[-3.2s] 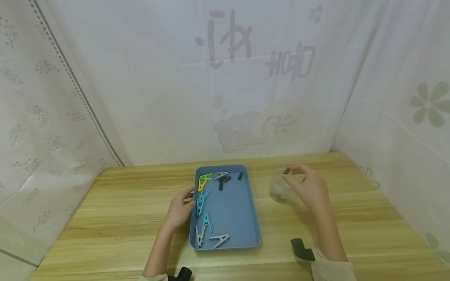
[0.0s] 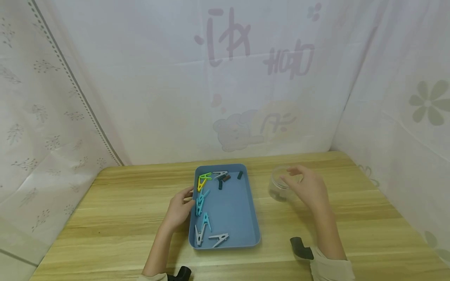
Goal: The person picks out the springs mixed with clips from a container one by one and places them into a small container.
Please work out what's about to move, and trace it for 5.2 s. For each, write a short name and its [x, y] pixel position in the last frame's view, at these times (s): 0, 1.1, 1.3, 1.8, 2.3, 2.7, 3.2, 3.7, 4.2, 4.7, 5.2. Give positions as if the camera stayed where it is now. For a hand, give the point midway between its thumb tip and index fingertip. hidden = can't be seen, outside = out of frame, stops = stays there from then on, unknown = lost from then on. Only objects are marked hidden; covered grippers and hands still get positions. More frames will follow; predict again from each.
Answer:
right hand: [293, 173] [286, 171] [284, 171] [279, 173] [272, 173] [268, 172] [264, 170] [255, 168] [251, 167] stops

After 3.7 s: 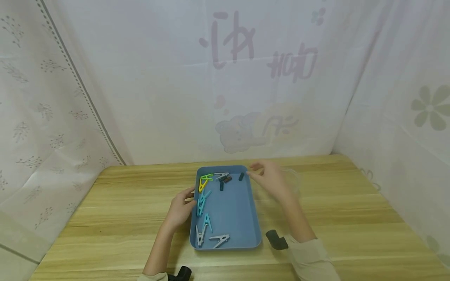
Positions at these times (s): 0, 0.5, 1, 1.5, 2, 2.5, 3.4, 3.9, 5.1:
dark green spring: [241, 176] [241, 176] [241, 176] [241, 176] [241, 176] [240, 176] [238, 175] [238, 170] [238, 162]
right hand: [257, 170] [252, 169] [249, 169] [249, 170] [251, 174] [251, 177] [247, 177] [248, 172] [249, 164]

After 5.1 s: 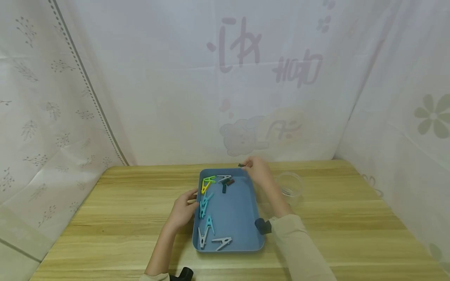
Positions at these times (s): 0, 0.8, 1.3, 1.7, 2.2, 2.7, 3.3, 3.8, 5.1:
dark green spring: [241, 165] [241, 165] [243, 167] [246, 169] [254, 170] [263, 170] [277, 170] [283, 172] [290, 176]
right hand: [252, 168] [250, 168] [252, 169] [256, 171] [263, 172] [273, 173] [287, 173] [293, 174] [300, 179]

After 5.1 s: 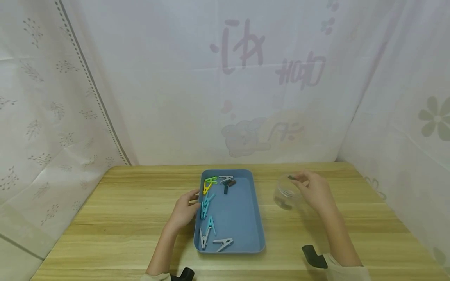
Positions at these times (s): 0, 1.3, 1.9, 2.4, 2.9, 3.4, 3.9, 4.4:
dark green spring: [292, 178] [291, 184] [286, 189] stops
right hand: [302, 180] [301, 187] [302, 185] [302, 178] [297, 171] [290, 170] [283, 169] [276, 168]

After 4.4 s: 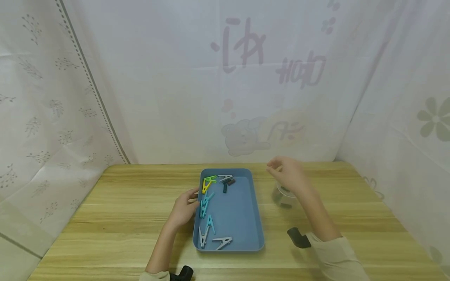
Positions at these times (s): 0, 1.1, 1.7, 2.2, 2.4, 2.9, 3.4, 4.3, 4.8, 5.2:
right hand: [276, 168] [261, 168] [252, 170] [246, 173] [244, 174] [242, 177] [241, 180] [239, 184] [239, 182] [238, 180]

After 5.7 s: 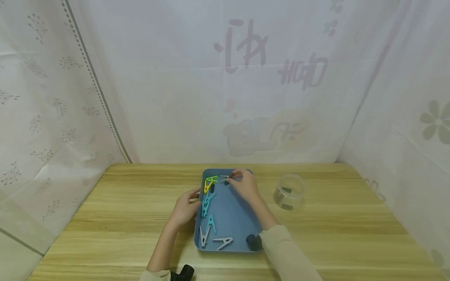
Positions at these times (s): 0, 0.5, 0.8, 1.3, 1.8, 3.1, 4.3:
brown spring: [231, 176] [231, 174] [231, 173] [231, 171] [232, 170] [237, 168] [243, 171]
right hand: [238, 178] [238, 176] [238, 175] [237, 173] [239, 173] [242, 171] [250, 172]

